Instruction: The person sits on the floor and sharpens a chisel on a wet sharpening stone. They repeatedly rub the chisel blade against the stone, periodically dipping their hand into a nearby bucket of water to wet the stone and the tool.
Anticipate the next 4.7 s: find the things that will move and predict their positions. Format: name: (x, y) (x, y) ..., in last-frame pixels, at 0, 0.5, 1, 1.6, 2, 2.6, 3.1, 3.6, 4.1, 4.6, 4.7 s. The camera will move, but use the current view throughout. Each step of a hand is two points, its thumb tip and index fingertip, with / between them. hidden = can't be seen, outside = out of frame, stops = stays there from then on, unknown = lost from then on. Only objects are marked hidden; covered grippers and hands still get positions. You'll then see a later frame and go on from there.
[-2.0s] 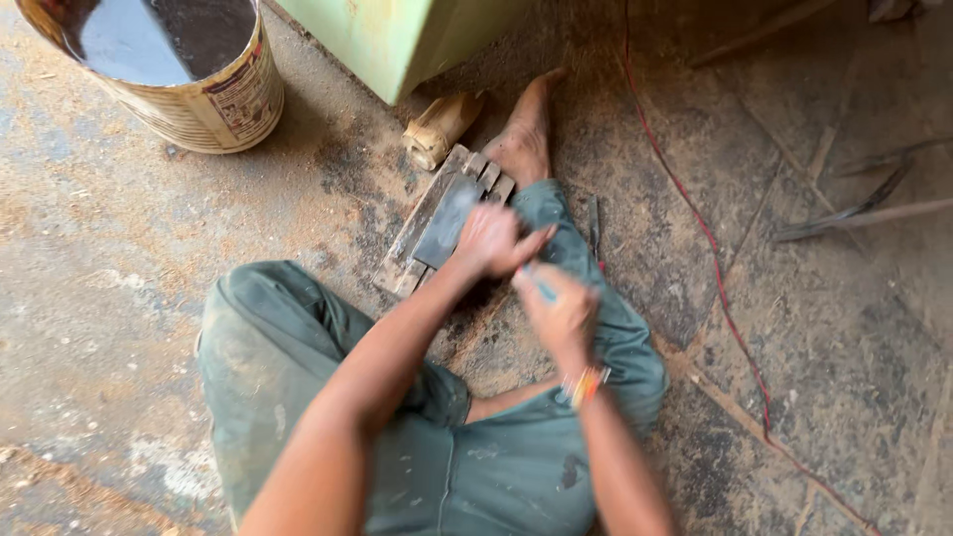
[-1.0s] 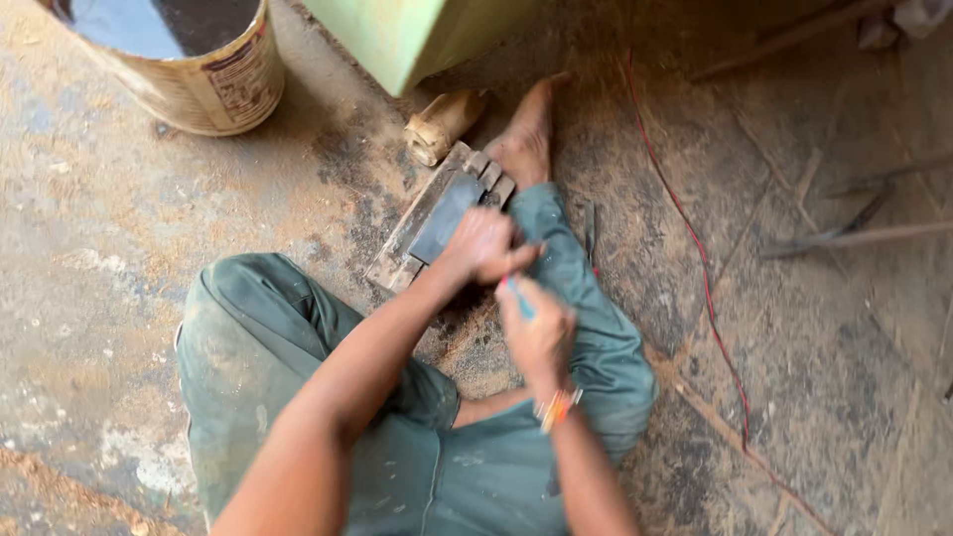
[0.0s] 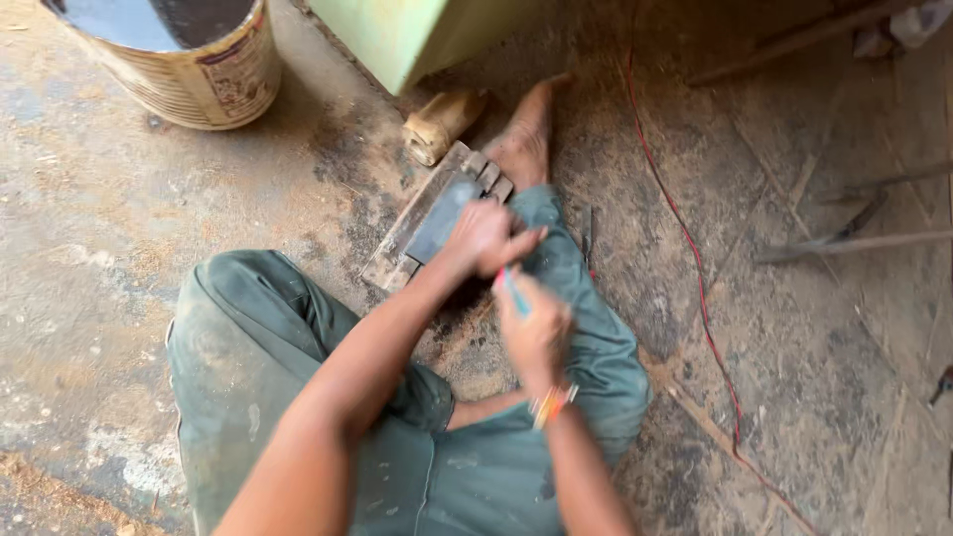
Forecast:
chisel with teal and red handle: (496, 264) (497, 264) (506, 261) (477, 310) (523, 261) (487, 309) (486, 294) (486, 286) (486, 295) (473, 294) (450, 332)
left hand: (543, 235)/(509, 247) (545, 236)/(506, 248) (548, 230)/(512, 239) (516, 286)/(480, 293) (561, 233)/(528, 242) (524, 280)/(492, 291) (526, 263)/(481, 276) (533, 262)/(495, 271) (525, 262)/(491, 277) (510, 268)/(480, 277) (486, 297)/(455, 307)
right hand: (497, 281)/(507, 282) (499, 279)/(508, 282) (506, 280)/(516, 270) (480, 337)/(489, 329) (526, 276)/(536, 266) (490, 330)/(501, 331) (483, 313)/(491, 307) (485, 308)/(496, 306) (488, 323)/(494, 307) (474, 319)/(484, 313) (453, 347)/(465, 337)

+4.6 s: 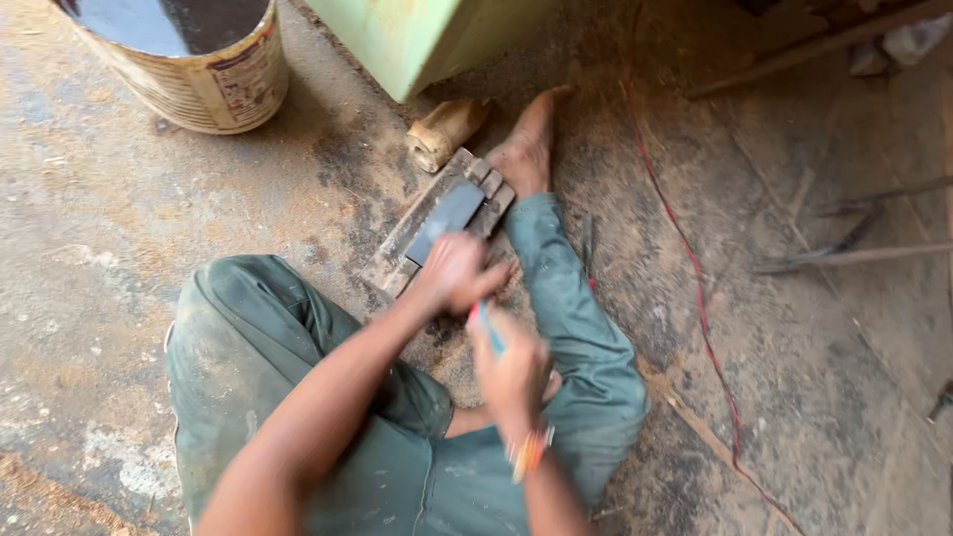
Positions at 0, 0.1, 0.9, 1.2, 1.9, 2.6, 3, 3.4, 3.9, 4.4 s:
chisel with teal and red handle: (472, 299) (448, 337) (518, 262) (497, 298) (525, 255) (457, 334) (486, 298) (509, 253) stops
left hand: (509, 274)/(479, 283) (485, 303)/(454, 312) (557, 234)/(521, 243) (528, 280)/(489, 288) (561, 224)/(533, 231) (493, 297)/(473, 303) (524, 269)/(494, 275) (550, 230)/(513, 239) stops
right hand: (473, 324)/(483, 318) (452, 351)/(463, 341) (522, 280)/(533, 269) (502, 319)/(512, 319) (529, 269)/(545, 257) (468, 348)/(483, 339) (492, 322)/(500, 313) (512, 275)/(522, 266) stops

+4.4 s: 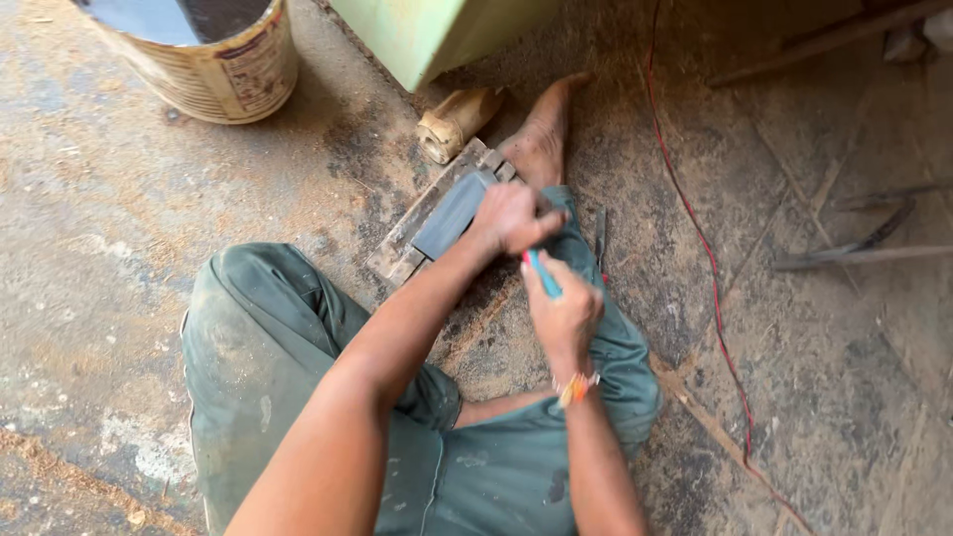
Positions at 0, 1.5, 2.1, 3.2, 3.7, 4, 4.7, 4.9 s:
chisel with teal and red handle: (521, 246) (523, 247) (495, 307) (507, 290) (470, 296) (464, 298) (457, 301) (455, 300)
left hand: (562, 220)/(525, 232) (559, 217)/(524, 227) (536, 273)/(495, 285) (564, 283)/(530, 271) (454, 225)/(425, 183) (442, 219)/(419, 187) (440, 218)/(418, 191) (433, 211)/(414, 190)
right hand: (525, 268)/(536, 261) (528, 264)/(539, 258) (499, 329)/(511, 321) (496, 316)/(501, 321) (465, 336)/(480, 332) (460, 339)/(476, 328) (457, 341)/(471, 335) (454, 341)/(469, 335)

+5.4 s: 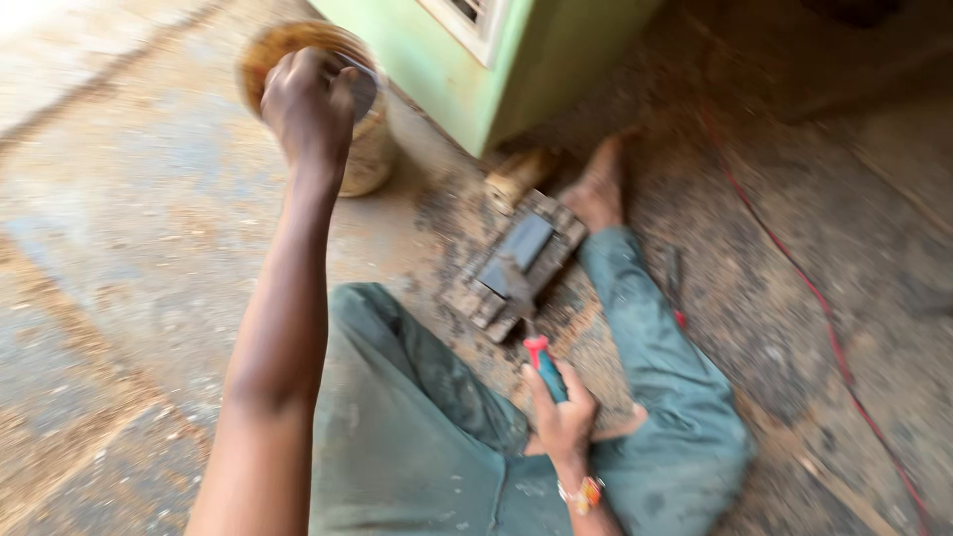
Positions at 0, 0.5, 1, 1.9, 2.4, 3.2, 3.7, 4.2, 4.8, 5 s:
chisel with teal and red handle: (532, 332) (539, 323) (517, 320) (548, 315) (517, 323) (524, 325) (572, 367) (581, 371) (594, 325) (589, 328)
grey rectangular sharpening stone: (515, 255) (515, 255) (515, 255) (515, 255) (515, 255) (515, 255) (515, 255) (520, 236) (531, 229) (520, 244)
left hand: (352, 53)/(339, 62) (360, 81)/(363, 72) (490, 256)/(517, 245) (525, 294)/(509, 253) (488, 263)/(477, 239) (447, 248)/(454, 242) (467, 258)/(463, 251) (548, 234)/(525, 180) (541, 218)/(518, 157) (509, 269)/(483, 222)
right hand: (530, 370)/(543, 361) (536, 365)/(548, 366) (519, 360)/(532, 365) (544, 354)/(552, 351) (520, 365)/(533, 357) (528, 371)/(529, 364) (596, 405)/(547, 422) (603, 406)/(547, 418) (598, 360)/(566, 354) (565, 365)/(570, 361)

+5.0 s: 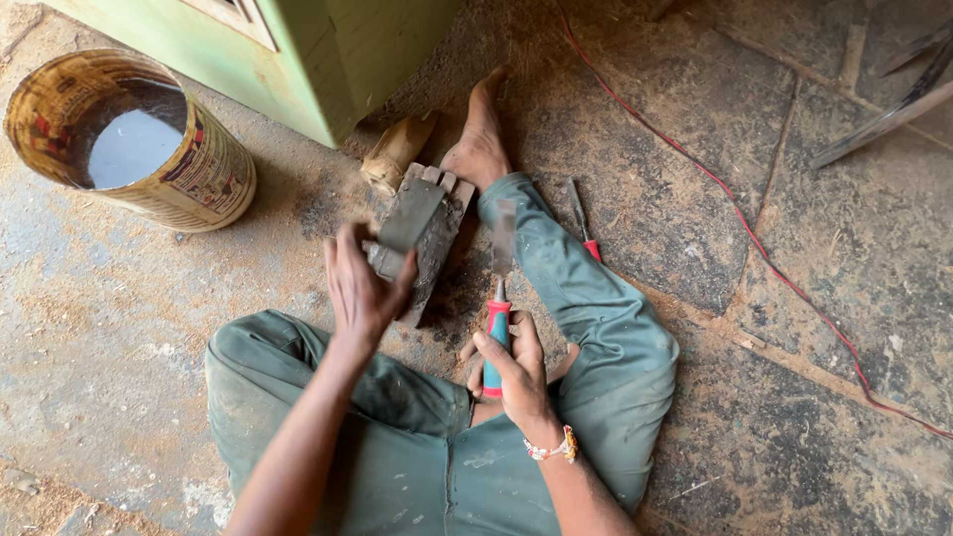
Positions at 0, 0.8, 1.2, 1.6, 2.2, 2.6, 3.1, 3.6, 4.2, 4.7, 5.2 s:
chisel with teal and red handle: (500, 290) (458, 287) (458, 286) (439, 291) (439, 336) (444, 301) (441, 290) (444, 291) (437, 335) stops
left hand: (409, 255)/(361, 216) (444, 294)/(432, 232) (445, 305)/(426, 237) (433, 314)/(418, 248) (413, 356)/(414, 276) (413, 317)/(431, 234) (423, 304)/(429, 224) (422, 311)/(432, 226) (411, 360)/(413, 280) (419, 359)/(420, 272) (425, 346)/(427, 267)
right hand: (485, 335)/(492, 328) (466, 327)/(479, 304) (469, 328)/(479, 302) (432, 285)/(424, 258) (440, 322)/(430, 291) (432, 285)/(421, 251) (428, 271)/(417, 238) (441, 282)/(429, 243) (428, 327)/(424, 289) (436, 327)/(431, 293) (430, 308)/(427, 271)

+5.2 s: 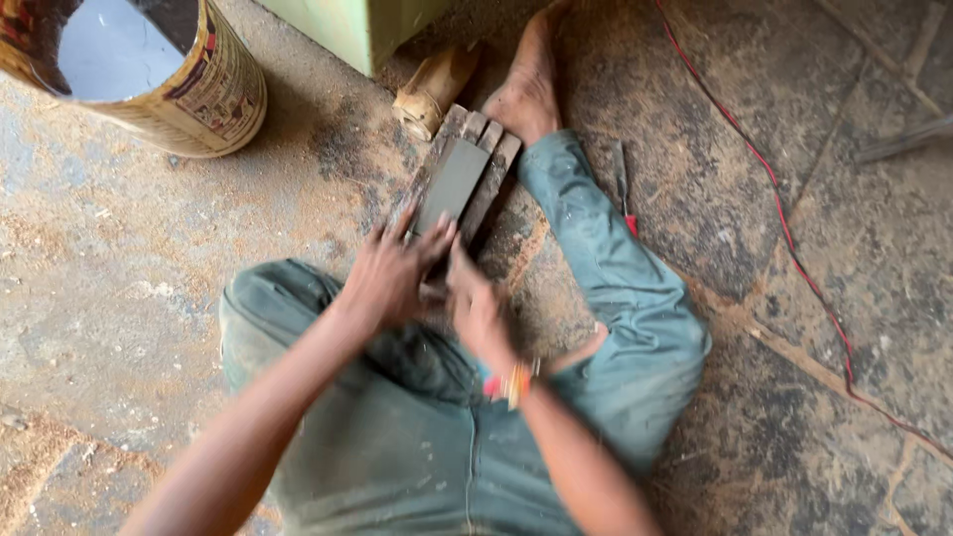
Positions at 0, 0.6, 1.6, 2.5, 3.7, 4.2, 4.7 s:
chisel with teal and red handle: (465, 298) (470, 282) (464, 293) (492, 224) (468, 289) (467, 294) (462, 294)
left hand: (442, 307)/(453, 222) (437, 316)/(431, 234) (434, 307)/(442, 222) (482, 235)/(483, 150) (445, 302)/(435, 225) (445, 302)/(437, 226) (436, 312)/(440, 226)
right hand: (456, 270)/(457, 229) (458, 277)/(452, 246) (457, 275)/(449, 237) (491, 226)/(488, 186) (463, 268)/(454, 238) (460, 275)/(454, 242) (443, 276)/(445, 240)

